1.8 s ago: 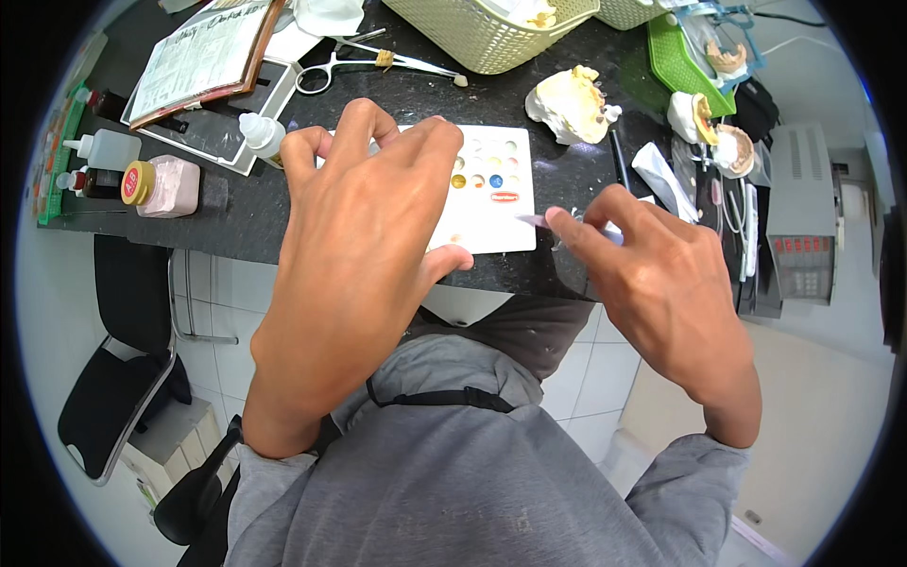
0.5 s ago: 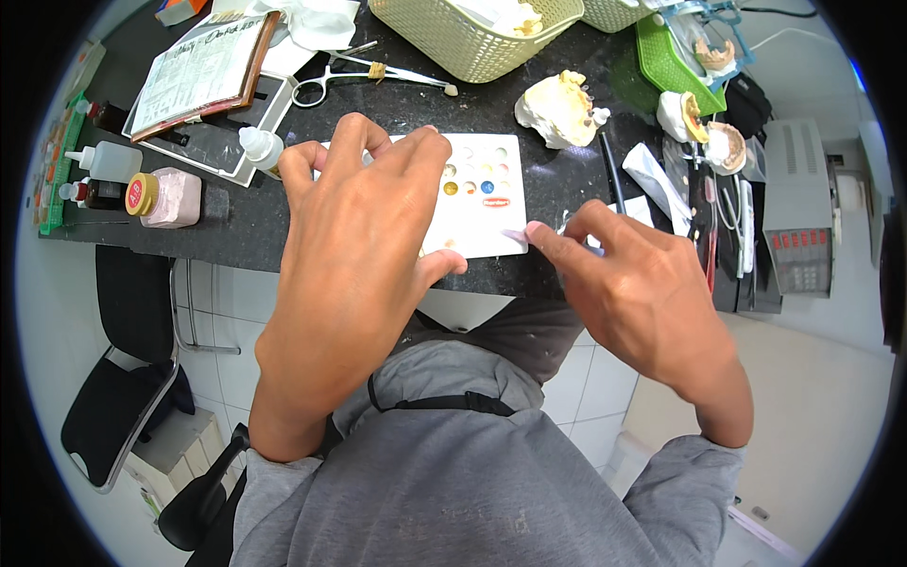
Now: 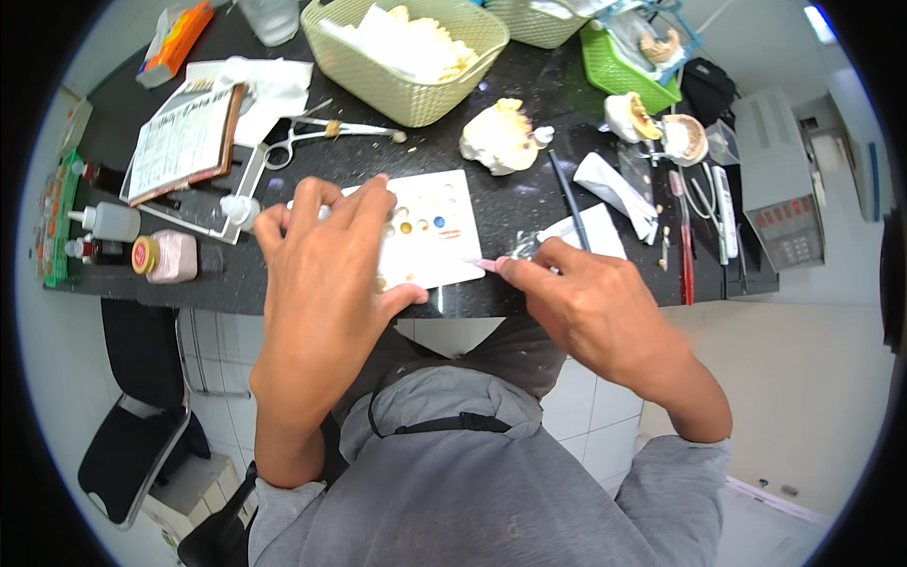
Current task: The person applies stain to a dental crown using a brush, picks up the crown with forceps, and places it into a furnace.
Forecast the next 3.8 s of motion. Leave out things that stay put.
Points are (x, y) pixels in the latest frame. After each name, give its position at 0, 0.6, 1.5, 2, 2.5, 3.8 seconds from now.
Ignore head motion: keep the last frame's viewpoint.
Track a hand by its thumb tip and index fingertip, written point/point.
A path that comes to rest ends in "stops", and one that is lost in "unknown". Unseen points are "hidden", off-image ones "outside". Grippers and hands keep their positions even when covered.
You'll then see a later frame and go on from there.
pink and lilac mixing spatula: (527, 269) (636, 258) (619, 246) (608, 240) stops
dark blue fine-tipped brush: (571, 204) (571, 204) (578, 210) (662, 226) (577, 276) (503, 311)
metal forceps with clamped dental crown: (333, 129) (333, 129) (375, 131) (372, 129) (370, 96) (419, 352)
left hand: (411, 299)/(392, 184) (417, 296)/(400, 183) (345, 137)/(357, 121) (344, 134)/(360, 120) (371, 110)/(366, 87) (424, 330)/(423, 307)
right hand: (538, 293)/(520, 273) (630, 262)/(640, 250) (590, 244)/(599, 227) (633, 247)/(631, 242) (509, 255)/(517, 248) (448, 309)/(459, 293)

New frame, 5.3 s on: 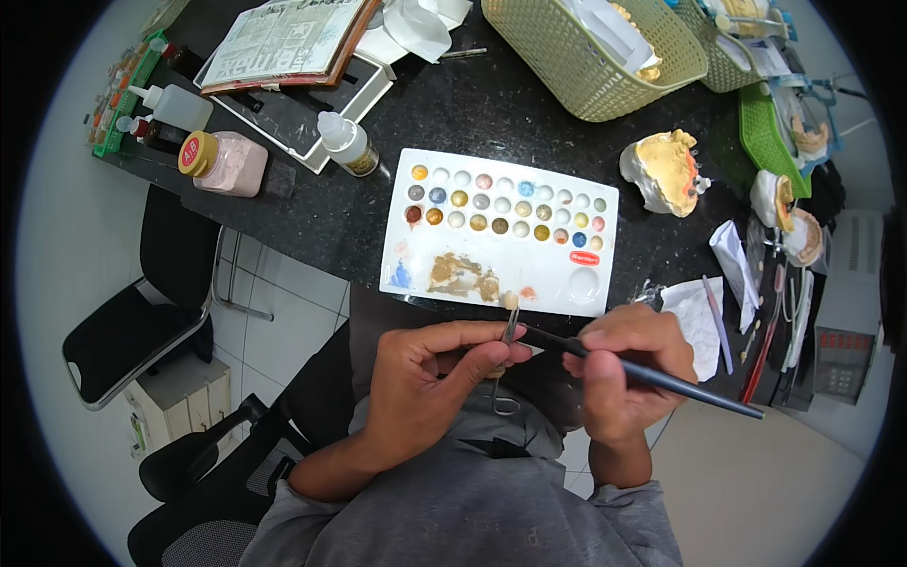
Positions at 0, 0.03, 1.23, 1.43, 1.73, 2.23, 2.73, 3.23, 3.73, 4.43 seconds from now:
dark blue fine-tipped brush: (641, 373) (644, 373) (647, 374) (648, 371) (647, 371) (690, 359) (681, 352) (653, 372) (650, 371) (698, 372)
metal forceps with clamped dental crown: (500, 367) (502, 367) (510, 371) (509, 370) (505, 375) (514, 373) (514, 390) (519, 408) (516, 410) (526, 407)
left hand: (503, 349)/(515, 327) (504, 349)/(516, 327) (518, 354)/(529, 333) (517, 353)/(530, 335) (514, 352)/(529, 338) (517, 362)/(523, 343) (521, 366)/(527, 340) (524, 358)/(540, 346) (519, 355)/(537, 349) (526, 359)/(536, 354)
right hand: (586, 346)/(598, 334) (605, 348)/(615, 333) (591, 345)/(604, 334) (591, 344)/(603, 330) (593, 345)/(602, 333) (658, 330)/(665, 314) (633, 318)/(644, 310) (604, 352)/(623, 336) (599, 350)/(616, 335) (648, 331)/(656, 315)

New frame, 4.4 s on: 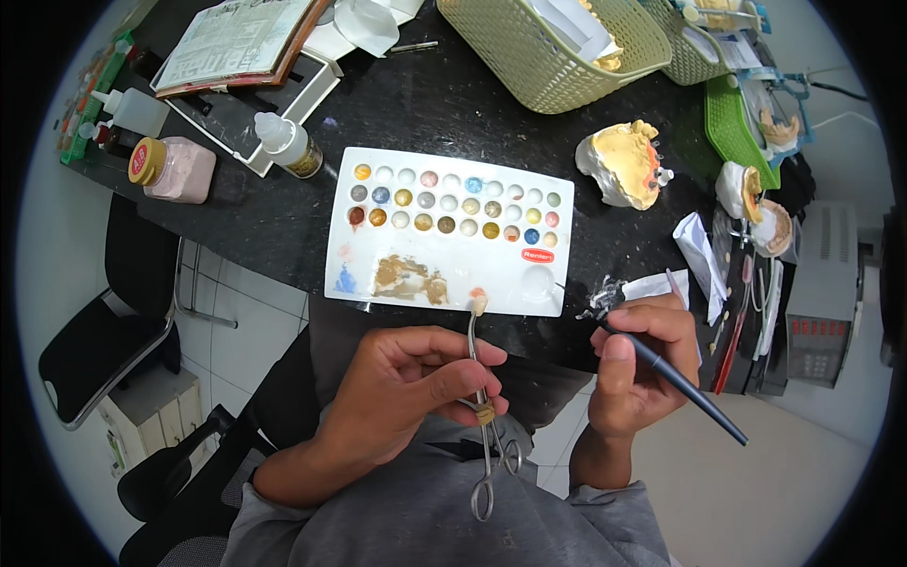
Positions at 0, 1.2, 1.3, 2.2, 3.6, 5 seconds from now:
dark blue fine-tipped brush: (665, 370) (601, 386) (604, 378) (669, 349) (619, 368) (603, 383)
left hand: (480, 363)/(493, 356) (475, 352)/(497, 356) (472, 350)/(496, 355) (486, 368)/(491, 354) (498, 376)/(498, 346) (482, 357)/(495, 340)
right hand: (609, 330)/(617, 312) (553, 358)/(563, 345) (554, 355)/(565, 345) (631, 327)/(634, 316) (566, 354)/(577, 338) (562, 359)/(571, 342)

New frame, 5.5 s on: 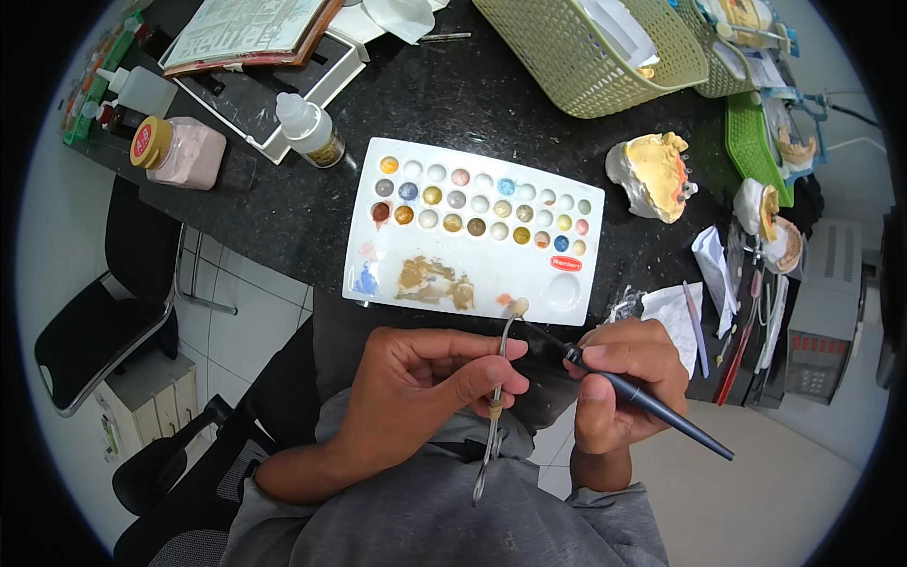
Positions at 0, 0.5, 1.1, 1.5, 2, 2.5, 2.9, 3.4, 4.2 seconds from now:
dark blue fine-tipped brush: (628, 390) (643, 378) (636, 388) (641, 376) (621, 391) (652, 433) (704, 441) (686, 441) (728, 449)
metal forceps with clamped dental crown: (496, 407) (501, 404) (503, 400) (503, 402) (499, 409) (480, 407) (582, 457) (633, 454) (609, 453)
left hand: (503, 362)/(516, 345) (507, 371)/(514, 351) (510, 382)/(511, 358) (509, 376)/(513, 354) (507, 365)/(519, 348) (485, 369)/(498, 355) (587, 437)/(595, 419) (640, 436)/(640, 424) (612, 438)/(619, 423)
right hand: (584, 368)/(597, 350) (607, 365)/(617, 347) (589, 369)/(599, 354) (606, 379)/(615, 358) (582, 374)/(597, 357) (631, 422)/(648, 404) (690, 420)/(696, 411) (674, 417)/(685, 412) (730, 436)/(727, 420)

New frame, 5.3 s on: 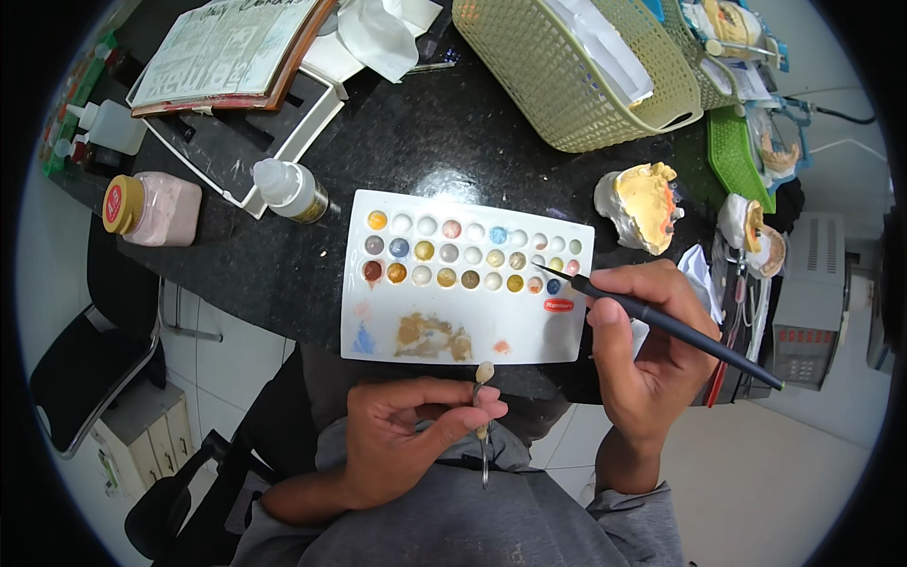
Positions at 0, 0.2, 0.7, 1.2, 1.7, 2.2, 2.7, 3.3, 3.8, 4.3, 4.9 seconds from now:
dark blue fine-tipped brush: (659, 320) (675, 310) (673, 300) (653, 348) (654, 411) (642, 406) (645, 404) (634, 424) (669, 414) (653, 389) (631, 433)
metal forceps with clamped dental crown: (482, 430) (482, 432) (481, 432) (483, 428) (504, 432) (502, 430) (503, 429) (499, 423) (491, 411) (467, 401) (467, 397)
left hand: (479, 416)/(485, 395) (478, 416)/(485, 398) (481, 415)/(487, 395) (475, 411)/(485, 393) (504, 414)/(509, 392) (506, 411)/(507, 392) (504, 408)/(509, 391) (503, 410)/(507, 390) (493, 407)/(500, 389) (468, 397)/(482, 373) (476, 398)/(488, 373)
right hand: (603, 298)/(612, 280) (618, 289)/(626, 270) (620, 285)/(631, 266) (622, 330)/(632, 307) (626, 393)/(640, 377) (606, 377)/(623, 366) (614, 383)/(626, 371) (602, 418)/(614, 401) (646, 401)/(650, 380) (616, 361)/(622, 350) (598, 426)/(606, 411)

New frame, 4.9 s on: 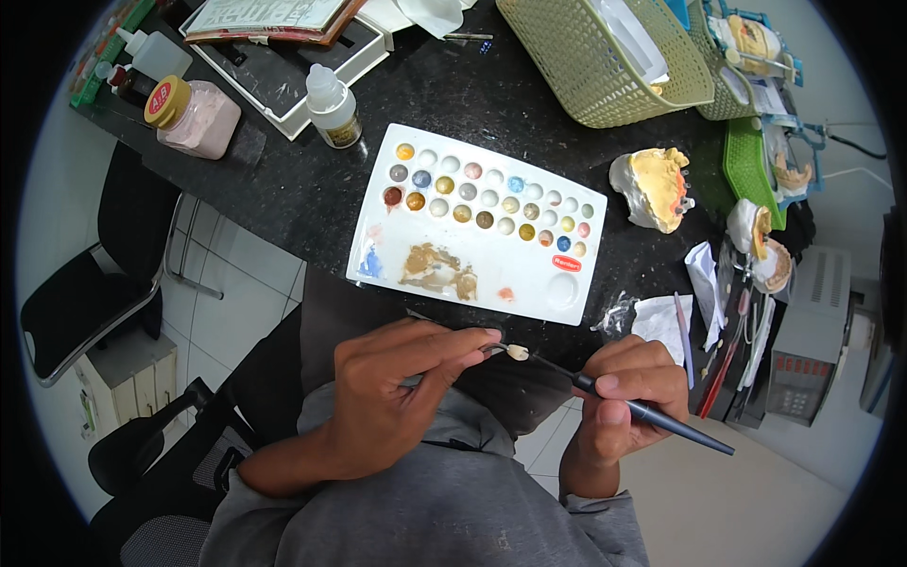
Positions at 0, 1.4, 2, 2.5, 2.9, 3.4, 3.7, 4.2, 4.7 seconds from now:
dark blue fine-tipped brush: (631, 405) (653, 403) (669, 373) (628, 404) (627, 407) (624, 410) (630, 409) (627, 413) (616, 397)
metal forceps with clamped dental crown: (465, 352) (467, 349) (466, 349) (467, 349) (468, 349) (467, 349) (466, 349) (466, 349) (475, 408)
right hand: (597, 395)/(606, 378) (626, 386)/(632, 370) (637, 342)/(641, 330) (592, 393)/(603, 380) (592, 395)/(603, 382) (591, 397)/(600, 383) (596, 396)/(605, 381) (598, 398)/(608, 386) (570, 381)/(593, 365)

